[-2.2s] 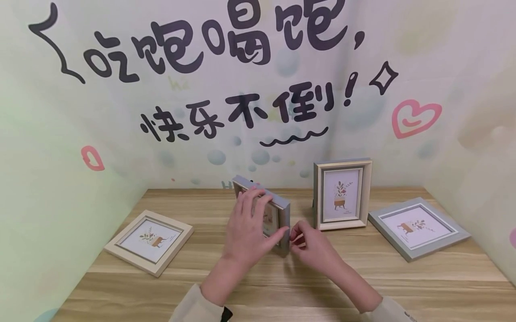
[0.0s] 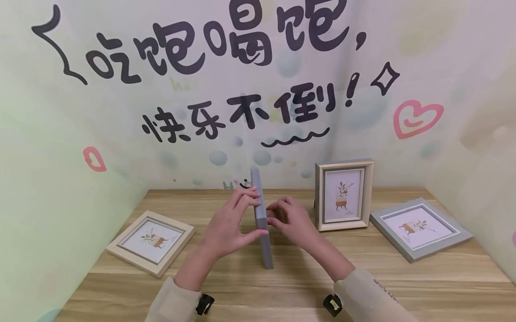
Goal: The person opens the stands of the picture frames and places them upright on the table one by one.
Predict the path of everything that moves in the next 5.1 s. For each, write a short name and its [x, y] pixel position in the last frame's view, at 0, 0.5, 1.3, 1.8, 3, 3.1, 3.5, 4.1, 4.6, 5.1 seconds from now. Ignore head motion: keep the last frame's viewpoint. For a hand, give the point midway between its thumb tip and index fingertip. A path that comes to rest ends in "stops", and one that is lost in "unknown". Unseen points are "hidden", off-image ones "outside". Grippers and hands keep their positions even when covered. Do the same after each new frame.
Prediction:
silver-gray picture frame with pink flower photo: [262, 219] [262, 219] [262, 219] [263, 220] [263, 220] [263, 220] [261, 218] [256, 209] [258, 192] [262, 191]
left hand: [263, 217] [264, 217] [263, 218] [265, 217] [257, 200] [258, 203] [247, 206] [235, 206] [237, 199] [241, 197]
right hand: [266, 215] [268, 215] [276, 230] [270, 249] [270, 251] [270, 251] [279, 244] [277, 228] [278, 199] [281, 195]

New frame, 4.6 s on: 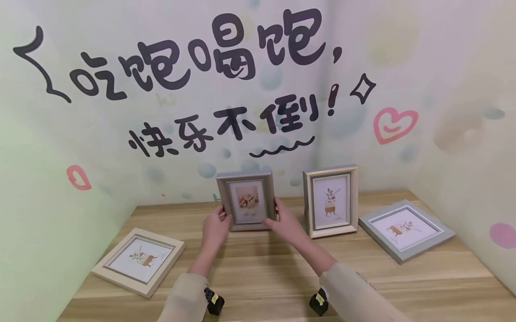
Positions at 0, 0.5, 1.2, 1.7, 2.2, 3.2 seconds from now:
left hand: [227, 210] [232, 208] [229, 220] [226, 222] [231, 221] [331, 225]
right hand: [268, 208] [271, 204] [269, 211] [271, 214] [281, 219] [362, 232]

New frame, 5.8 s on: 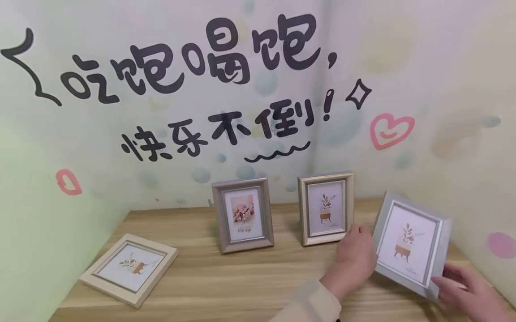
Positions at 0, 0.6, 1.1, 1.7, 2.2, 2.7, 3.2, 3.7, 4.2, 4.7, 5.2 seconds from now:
light blue picture frame with plant print: [410, 244] [390, 223] [353, 222] [310, 231] [292, 241] [286, 249] [283, 251] [280, 250] [276, 254] [274, 255] [268, 257]
left hand: [367, 242] [341, 230] [307, 231] [271, 238] [259, 242] [255, 247] [250, 223] [277, 239] [275, 242] [281, 263] [275, 261]
right hand: [431, 269] [412, 249] [376, 247] [332, 251] [315, 266] [309, 278] [305, 280] [303, 281] [299, 288] [295, 293] [283, 266]

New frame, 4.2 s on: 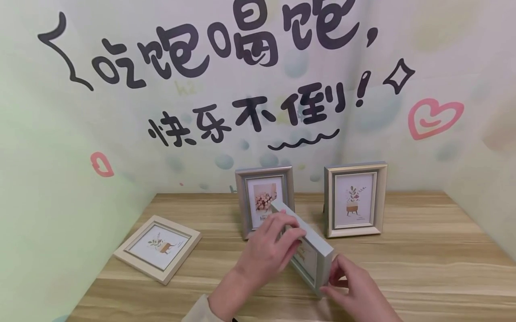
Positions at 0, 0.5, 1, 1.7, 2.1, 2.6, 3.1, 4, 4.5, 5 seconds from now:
left hand: [301, 236] [307, 257] [300, 255] [296, 253] [301, 252] [304, 252] [304, 253] [290, 225] [287, 229] [281, 233]
right hand: [323, 282] [319, 287] [308, 259] [296, 243] [301, 242] [316, 254] [310, 287] [311, 288] [319, 305] [330, 290]

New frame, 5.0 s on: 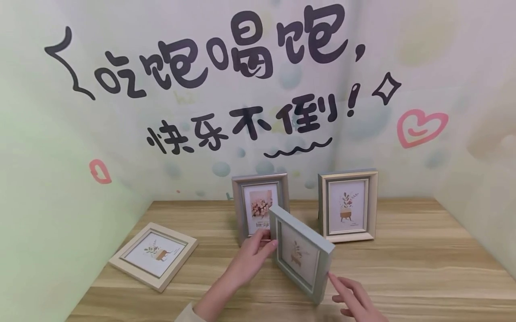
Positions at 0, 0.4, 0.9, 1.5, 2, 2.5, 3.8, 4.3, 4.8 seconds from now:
light blue picture frame with plant print: [300, 253] [318, 255] [393, 250] [451, 230] [434, 218] [431, 221] [425, 222] stops
left hand: [276, 237] [288, 255] [361, 275] [420, 252] [416, 232] [416, 244] [253, 238] [182, 246] [161, 261]
right hand: [324, 293] [341, 279] [421, 252] [486, 222] [464, 211] [466, 212] [283, 224] [205, 242] [191, 243]

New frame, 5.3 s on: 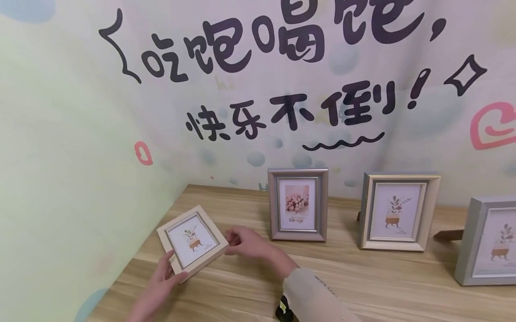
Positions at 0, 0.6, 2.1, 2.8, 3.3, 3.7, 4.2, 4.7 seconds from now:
cream wooden picture frame with plant print: [193, 242] [200, 243] [211, 231] [229, 255] [228, 259] [230, 258] [230, 263] [223, 267]
left hand: [181, 259] [176, 265] [195, 245] [214, 252] [204, 242] [236, 268] [234, 268] [224, 271]
right hand: [224, 245] [225, 248] [247, 256] [258, 287] [257, 293] [255, 295] [249, 270] [223, 254]

